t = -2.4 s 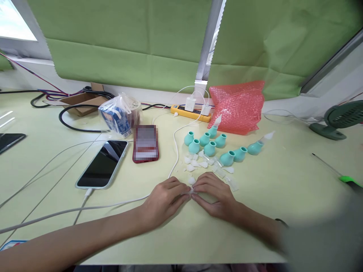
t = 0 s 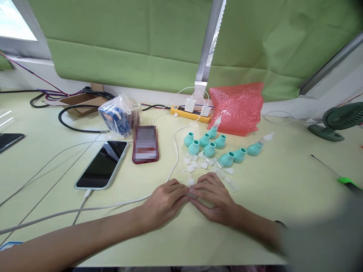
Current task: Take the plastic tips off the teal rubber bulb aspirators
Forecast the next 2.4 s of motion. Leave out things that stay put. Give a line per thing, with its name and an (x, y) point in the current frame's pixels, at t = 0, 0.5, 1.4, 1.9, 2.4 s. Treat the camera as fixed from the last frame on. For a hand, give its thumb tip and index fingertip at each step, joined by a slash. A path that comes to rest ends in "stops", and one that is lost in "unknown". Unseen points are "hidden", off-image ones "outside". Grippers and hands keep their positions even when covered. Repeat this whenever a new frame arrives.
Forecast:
teal rubber bulb: (227, 159) (226, 159) (187, 198) (189, 198) (180, 198)
translucent plastic aspirator tip: (191, 190) (188, 192) (192, 201) (191, 200) (209, 185)
left hand: (187, 197)/(192, 195) (184, 198)/(191, 192) (189, 205)/(200, 198) (195, 208)/(202, 195) (180, 205)/(196, 185)
right hand: (192, 199)/(189, 196) (226, 158)/(233, 151) (194, 207)/(195, 189) (197, 206)/(192, 198) (206, 193)/(209, 186)

